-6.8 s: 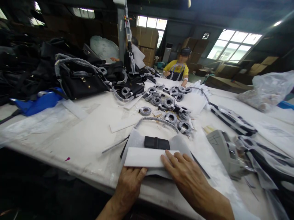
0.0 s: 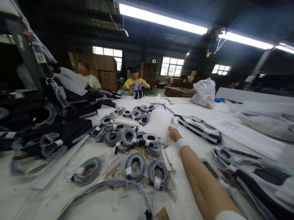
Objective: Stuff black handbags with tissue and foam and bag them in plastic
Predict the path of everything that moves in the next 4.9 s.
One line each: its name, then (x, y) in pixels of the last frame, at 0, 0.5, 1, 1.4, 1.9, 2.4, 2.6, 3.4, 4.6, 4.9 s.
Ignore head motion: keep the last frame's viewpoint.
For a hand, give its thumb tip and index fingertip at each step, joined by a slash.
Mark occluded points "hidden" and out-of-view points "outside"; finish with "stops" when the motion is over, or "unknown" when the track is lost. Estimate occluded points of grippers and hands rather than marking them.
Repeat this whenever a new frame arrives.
black handbag in foam wrap: (113, 208) (113, 208) outside outside outside outside outside outside (114, 199) (111, 198)
white foam roll: hidden (171, 121) (167, 140) hidden hidden hidden hidden hidden hidden hidden

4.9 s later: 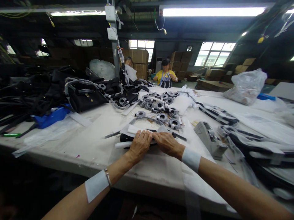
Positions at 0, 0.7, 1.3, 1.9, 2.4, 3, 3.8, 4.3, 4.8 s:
black handbag in foam wrap: (146, 133) (145, 135) (142, 133) (139, 130) (138, 129) (147, 127) (137, 128) (144, 139) (145, 142)
white rectangular foam pad: (142, 131) (143, 136) (135, 132) (128, 130) (125, 129) (132, 127) (124, 130) (143, 141) (146, 147)
white foam roll: (129, 144) (129, 145) (125, 143) (117, 142) (112, 142) (110, 144) (112, 142) (140, 149) (140, 154)
clear plastic strip: (189, 180) (189, 180) (185, 172) (163, 166) (158, 166) (152, 154) (138, 158) (157, 161) (157, 130)
left hand: (149, 143)/(152, 134) (144, 143)/(149, 139) (138, 138)/(143, 132) (135, 135)/(137, 126) (135, 135)/(136, 127) (138, 137)/(136, 128) (133, 133)/(132, 126) (143, 150)/(148, 145) (146, 156)/(150, 149)
right hand: (155, 139)/(153, 138) (152, 143)/(149, 141) (173, 169)/(173, 154) (151, 167)/(148, 150) (172, 152)/(171, 142) (150, 147)/(148, 142) (138, 183)/(133, 162) (165, 176)/(157, 168) (154, 132)/(157, 127)

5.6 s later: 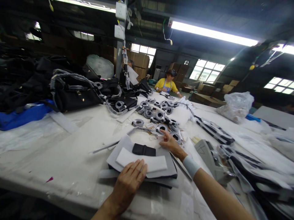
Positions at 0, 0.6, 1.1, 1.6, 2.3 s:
white foam roll: (140, 178) (139, 180) (138, 179) (139, 179) (121, 176)
clear plastic strip: (160, 141) (156, 149) (158, 152) (162, 161) (162, 172)
left hand: (141, 174)/(148, 166) (140, 177)/(148, 169) (142, 176)/(148, 167) (143, 177)/(149, 167) (152, 188)/(149, 170)
right hand: (160, 143)/(160, 131) (154, 151)/(151, 145) (158, 152)/(156, 152) (163, 154)/(161, 156) (161, 172)/(158, 175)

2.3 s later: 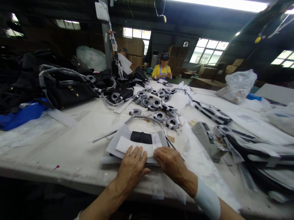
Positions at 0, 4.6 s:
black handbag in foam wrap: (140, 144) (140, 138)
white rectangular foam pad: (138, 149) (136, 142)
white foam roll: (120, 160) (125, 155)
clear plastic strip: (156, 153) (157, 137)
left hand: (149, 167)/(146, 153) (145, 150)/(155, 143)
right hand: (156, 154)/(154, 157) (166, 160)/(164, 150)

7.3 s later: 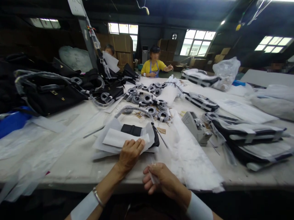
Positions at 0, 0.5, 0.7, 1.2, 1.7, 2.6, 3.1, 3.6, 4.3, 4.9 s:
clear plastic strip: (153, 174) (149, 156) (150, 156) (150, 155) (150, 156) (151, 156) (149, 155) (149, 154) (149, 151) (147, 138)
left hand: (140, 146)/(144, 141) (144, 146)/(147, 142) (144, 149)/(147, 143) (146, 152)/(150, 147) (145, 153)/(150, 147) (146, 149)/(149, 148) (146, 150)/(150, 148) (146, 149)/(150, 147) (147, 151)/(150, 148) (144, 143)/(145, 149)
right hand: (148, 164)/(144, 173) (156, 150)/(149, 142) (155, 151)/(145, 145) (156, 154)/(147, 150) (152, 153)/(150, 154) (158, 180)/(149, 176) (154, 182)/(148, 173) (154, 169)/(150, 173) (151, 153)/(150, 156) (147, 137)/(148, 140)

